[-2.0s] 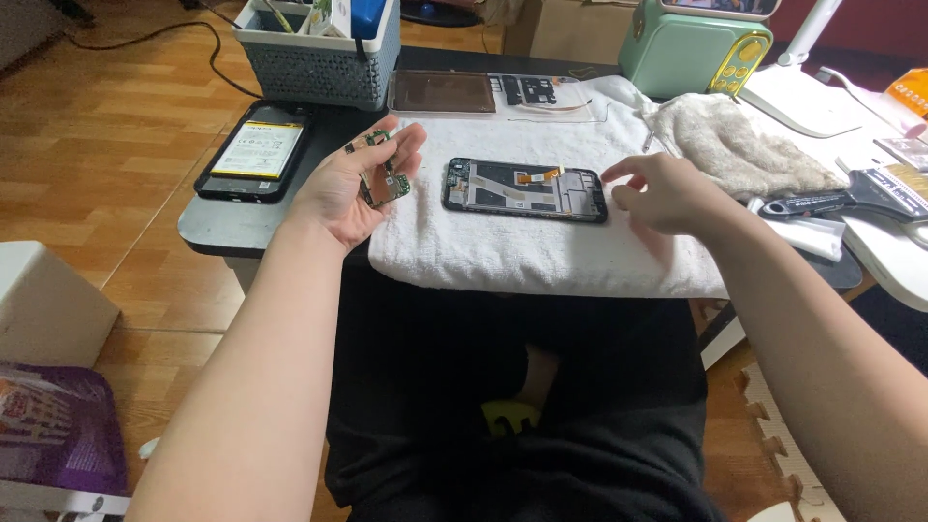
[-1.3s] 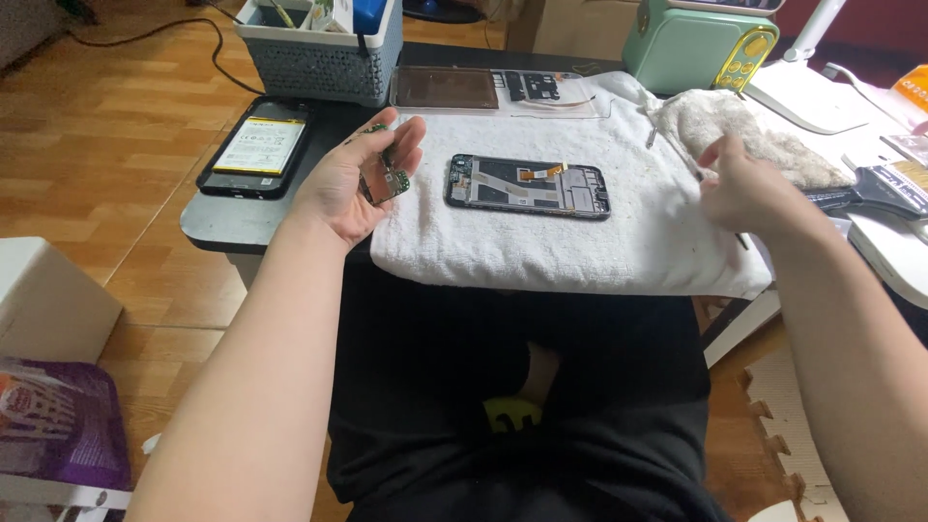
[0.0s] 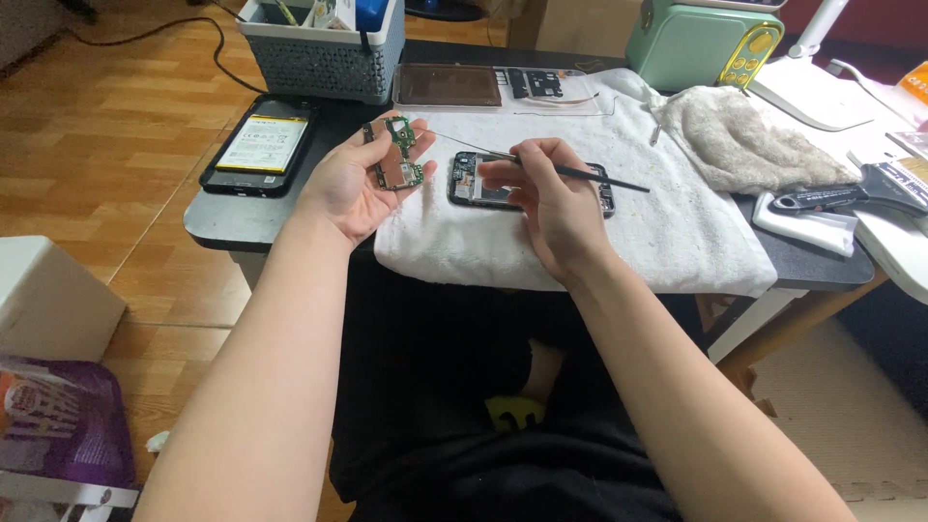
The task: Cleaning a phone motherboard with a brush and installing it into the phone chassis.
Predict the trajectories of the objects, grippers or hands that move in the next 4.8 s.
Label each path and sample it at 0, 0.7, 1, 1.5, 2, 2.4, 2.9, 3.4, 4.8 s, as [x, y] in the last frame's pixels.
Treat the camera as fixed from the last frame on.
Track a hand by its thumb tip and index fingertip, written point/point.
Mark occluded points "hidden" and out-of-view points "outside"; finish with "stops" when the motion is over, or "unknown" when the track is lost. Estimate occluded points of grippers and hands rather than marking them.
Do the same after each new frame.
right hand: [523, 149]/[511, 152] [535, 135]/[516, 154] [534, 136]/[516, 153] [534, 136]/[517, 154] [534, 136]/[520, 152] [506, 157]/[493, 147] [509, 164]/[491, 150] stops

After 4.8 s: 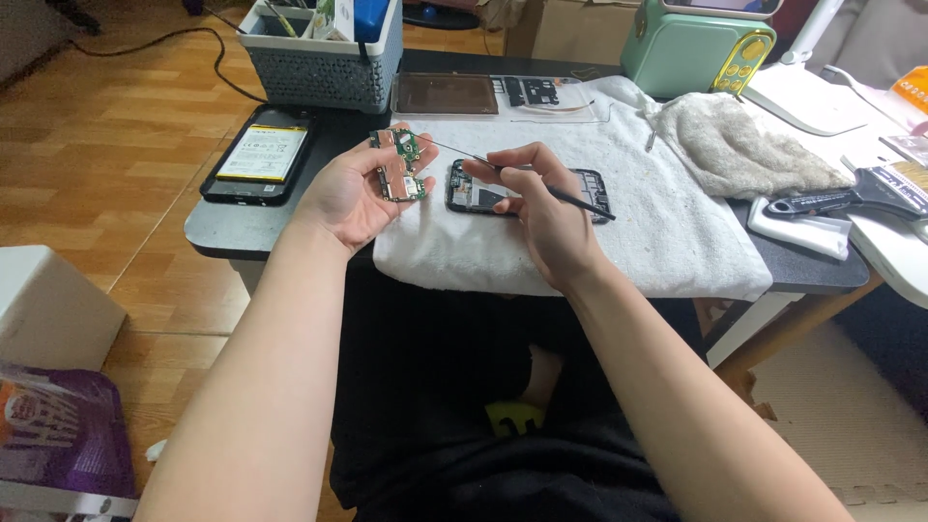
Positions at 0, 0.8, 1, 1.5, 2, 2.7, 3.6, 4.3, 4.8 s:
thin black-handled brush tool: [522, 178] [533, 178] [533, 179] [532, 179] [547, 195] stops
right hand: [506, 173]/[489, 158] [525, 176]/[504, 170] [527, 175]/[507, 169] [525, 174]/[503, 169] [541, 185]/[522, 187] [527, 185]/[509, 185] [535, 182]/[519, 181] [529, 184]/[514, 184] [528, 185]/[514, 187]

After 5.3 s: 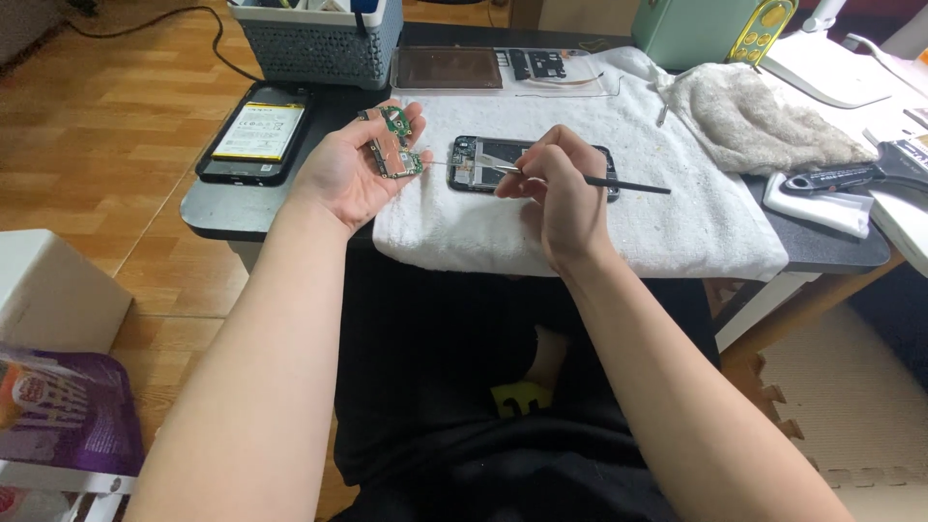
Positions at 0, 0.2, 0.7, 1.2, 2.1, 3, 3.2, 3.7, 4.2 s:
thin black-handled brush tool: [547, 175] [546, 176] [547, 176] [538, 175] [520, 160] [530, 145] [530, 145] [537, 146] [538, 143]
left hand: [382, 118]/[397, 101] [383, 118]/[397, 102] [382, 119]/[396, 101] [377, 115]/[397, 102] [355, 104]/[401, 98] [384, 100]/[400, 100] [381, 94]/[397, 97] [371, 100]/[382, 97] [387, 100]/[386, 101]
right hand: [530, 165]/[517, 167] [527, 166]/[515, 169] [531, 168]/[517, 168] [517, 169]/[502, 168] [485, 150]/[486, 145] [520, 140]/[511, 134] [521, 143]/[512, 134] [524, 141]/[515, 130] [529, 141]/[519, 127]

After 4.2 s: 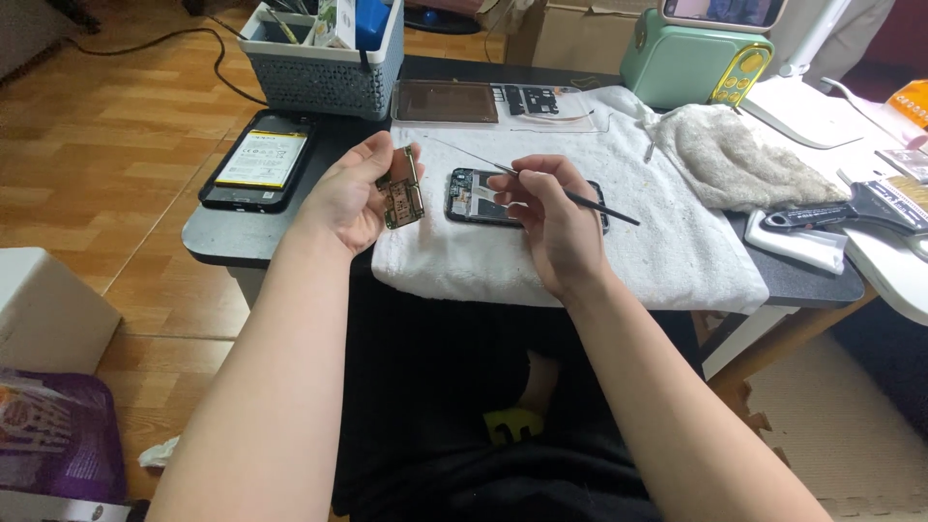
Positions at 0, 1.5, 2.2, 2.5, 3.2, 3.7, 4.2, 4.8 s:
thin black-handled brush tool: [534, 180] [526, 197] [526, 200] [527, 200] [507, 203] [506, 201] [551, 206] [560, 196]
left hand: [390, 135]/[388, 135] [392, 143]/[424, 146] [365, 127]/[419, 143] [349, 130]/[419, 144] [365, 133]/[423, 145] [365, 131]/[425, 146] [393, 163]/[417, 145] [397, 176]/[416, 144]
right hand: [525, 177]/[515, 164] [500, 192]/[496, 184] [498, 189]/[494, 185] [498, 190]/[494, 186] [486, 202]/[475, 195] [487, 201]/[474, 193] [526, 202]/[515, 200] [559, 152]/[537, 162]

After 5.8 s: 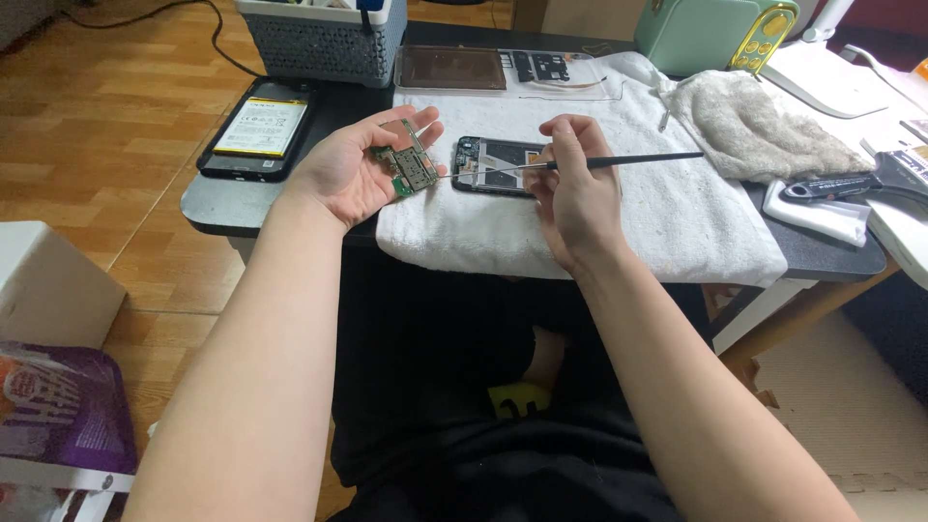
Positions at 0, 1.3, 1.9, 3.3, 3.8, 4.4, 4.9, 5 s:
thin black-handled brush tool: [571, 165] [574, 164] [573, 164] [552, 159] stops
left hand: [398, 137]/[415, 106] [397, 137]/[416, 106] [398, 136]/[415, 106] [394, 133]/[413, 105] [385, 116]/[413, 107] stops
right hand: [561, 126]/[546, 124] [568, 124]/[548, 128] [565, 124]/[546, 128] [509, 139]/[511, 158] [515, 132]/[515, 157] [518, 131]/[516, 157] [510, 136]/[505, 157] [510, 135]/[505, 155]

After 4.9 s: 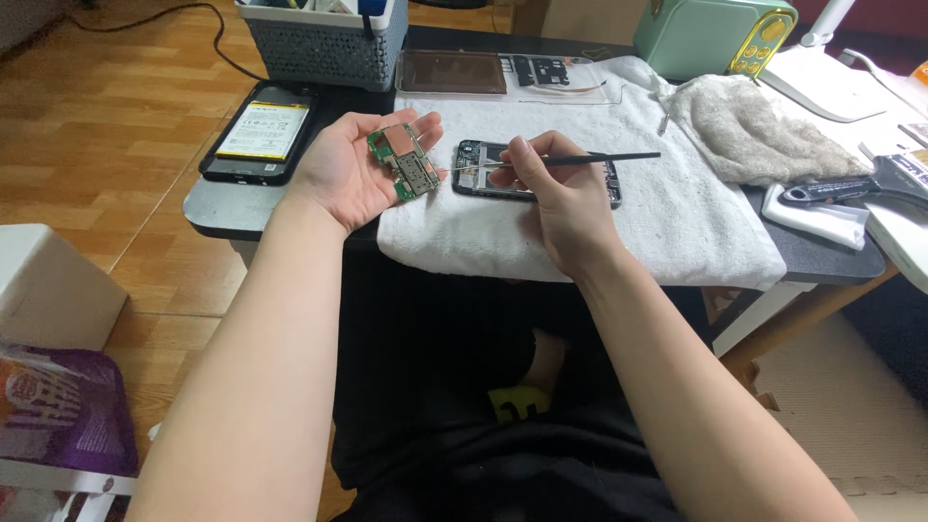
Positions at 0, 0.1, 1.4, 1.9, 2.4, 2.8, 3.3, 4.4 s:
green and copper phone motherboard: [403, 161] [403, 161] [411, 171] [387, 165] [526, 160] [589, 134] [590, 144] [634, 172]
thin black-handled brush tool: [548, 162] [548, 161] [658, 127] [735, 193] [735, 197] [735, 201] stops
left hand: [380, 118]/[414, 110] [380, 119]/[413, 111] [411, 150]/[407, 113] [378, 135]/[368, 122] [531, 128]/[528, 109] [561, 94]/[558, 112] [589, 128]/[579, 157] [561, 173]/[530, 125]
right hand: [511, 140]/[506, 161] [511, 140]/[506, 159] [613, 92]/[600, 107] [776, 193]/[699, 169] [578, 217]/[576, 108] [570, 190]/[582, 92] [557, 197]/[585, 97] [645, 211]/[638, 141]

